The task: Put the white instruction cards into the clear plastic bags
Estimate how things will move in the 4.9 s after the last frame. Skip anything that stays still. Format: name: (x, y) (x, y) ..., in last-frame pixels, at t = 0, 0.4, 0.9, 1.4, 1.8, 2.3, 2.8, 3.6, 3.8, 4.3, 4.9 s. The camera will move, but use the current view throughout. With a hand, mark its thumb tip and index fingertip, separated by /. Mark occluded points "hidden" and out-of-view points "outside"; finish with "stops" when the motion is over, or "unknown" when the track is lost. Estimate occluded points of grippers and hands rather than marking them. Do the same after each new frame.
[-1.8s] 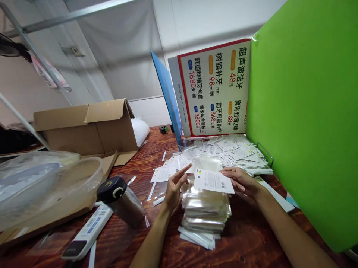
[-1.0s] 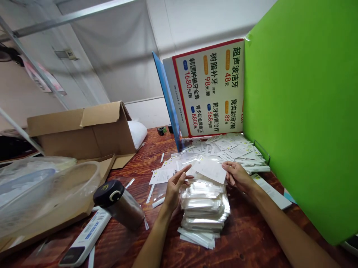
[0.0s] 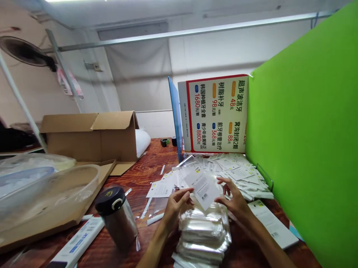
white instruction card: (203, 188) (204, 195) (200, 189) (200, 188) (197, 178) (198, 180) (199, 178) hidden hidden hidden hidden
white instruction card: (273, 224) (273, 224) (273, 224) (273, 224) (273, 224) (273, 224) (273, 224) (273, 224) (271, 216) (274, 213) (215, 185)
clear plastic bag: hidden hidden hidden hidden hidden hidden hidden (199, 197) (199, 197) (195, 199) (189, 195)
left hand: (190, 191)/(193, 188) (192, 195)/(194, 189) (199, 207)/(196, 183) (197, 200)/(197, 189) (194, 197)/(196, 192) (195, 199)/(196, 193) (195, 197)/(197, 194) (190, 190)/(190, 194) (193, 193)/(189, 187) (184, 187)/(186, 185) (178, 184)/(178, 188)
right hand: (213, 196)/(216, 179) (207, 205)/(205, 184) (206, 201)/(205, 186) (208, 199)/(207, 186) (209, 197)/(209, 181) (209, 196)/(209, 188) (209, 197)/(211, 189) (261, 200)/(263, 206) (271, 222)/(281, 231) (279, 221)/(287, 222) (215, 182)/(216, 177)

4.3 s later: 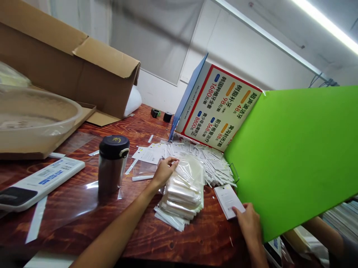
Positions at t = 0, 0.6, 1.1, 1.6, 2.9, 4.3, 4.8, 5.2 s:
white instruction card: (230, 201) (200, 169) (192, 177) (191, 173) (193, 164) (194, 172) (191, 168) (189, 168)
clear plastic bag: (186, 174) (184, 169) (188, 167) (190, 166) (191, 160) (193, 168) (190, 166) (189, 165)
left hand: (180, 162)/(180, 161) (178, 157)/(174, 161) (178, 156)/(175, 159) (181, 157)/(177, 160) (188, 166)/(188, 170) (190, 176)/(187, 183) (186, 174)/(185, 179) (187, 177)/(185, 183)
right hand: (237, 205)/(241, 207) (209, 166)/(208, 163) (206, 177)/(202, 175) (206, 179)/(200, 174) (202, 176)/(200, 172) (195, 183)/(194, 172) (196, 182)/(193, 171) (193, 180)/(191, 174)

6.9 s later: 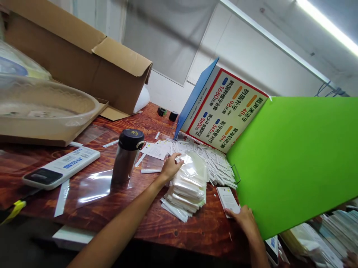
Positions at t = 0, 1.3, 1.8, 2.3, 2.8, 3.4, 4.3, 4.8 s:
white instruction card: (228, 201) (234, 199) (232, 180) (222, 160) (215, 174) (212, 172) (210, 173) (214, 166)
clear plastic bag: (190, 173) (190, 173) (190, 171) (189, 170) (188, 168) (186, 165) (186, 166) (187, 162)
left hand: (182, 161)/(181, 155) (182, 160)/(185, 156) (182, 163)/(184, 163) unknown
right hand: (228, 207)/(239, 209) (233, 208)/(242, 199) (237, 192)/(241, 186) (219, 164)/(217, 162) (210, 171)/(205, 171) (209, 173)/(207, 176) (208, 180)/(206, 177) (210, 179)/(208, 176)

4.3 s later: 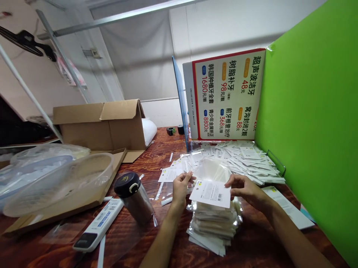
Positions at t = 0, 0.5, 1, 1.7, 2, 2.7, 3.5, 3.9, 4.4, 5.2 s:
white instruction card: (211, 194) (209, 183) (209, 192) (207, 178) (206, 178) (211, 177) hidden hidden hidden hidden
clear plastic bag: hidden hidden hidden hidden hidden hidden (211, 189) (211, 189) (211, 189) (208, 180)
left hand: (192, 171)/(193, 178) (191, 170)/(192, 176) (190, 170)/(191, 176) (203, 175)/(203, 178) (204, 177)/(206, 180) (211, 187)/(212, 187) (197, 174)/(198, 175) (210, 185)/(213, 177) (211, 189)/(214, 186) (200, 175)/(205, 176)
right hand: (228, 192)/(227, 187) (229, 191)/(228, 185) (228, 192)/(227, 190) (220, 189)/(221, 188) (216, 191)/(220, 191) (213, 194)/(211, 180) (268, 171)/(264, 172) (244, 180)/(235, 176) (226, 180)/(223, 180) (233, 191)/(230, 181)

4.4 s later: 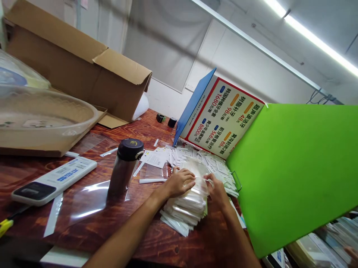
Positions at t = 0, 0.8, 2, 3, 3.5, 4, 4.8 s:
white instruction card: (238, 214) hidden (242, 210) (203, 182) (201, 177) (212, 170) (264, 167)
clear plastic bag: (193, 182) (195, 176) (192, 170) (194, 170) (199, 173) (209, 172) (261, 166)
left hand: (195, 183)/(197, 183) (193, 169)/(193, 172) (192, 165)/(187, 170) (195, 174)/(190, 180) (198, 179)/(195, 185) (198, 175)/(197, 186) (183, 161)/(182, 168)
right hand: (207, 181)/(204, 180) (212, 190)/(211, 182) (249, 224)/(255, 224) (210, 190)/(215, 185) (203, 194)/(216, 179) (215, 180)/(217, 174) (276, 180)/(273, 177)

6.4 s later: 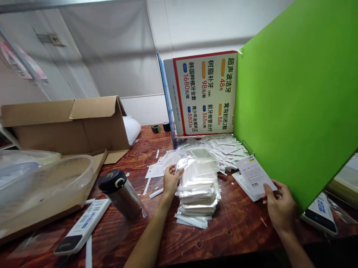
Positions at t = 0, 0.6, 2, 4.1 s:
white instruction card: (256, 176) (203, 153) (195, 169) hidden
clear plastic bag: (194, 167) (181, 164) (190, 166) hidden
left hand: (184, 167)/(176, 165) (166, 161)/(170, 163) (177, 162)/(182, 162) (177, 163)/(182, 175)
right hand: (263, 181)/(269, 179) (213, 155)/(213, 151) (204, 162)/(203, 163) (234, 155)/(233, 154)

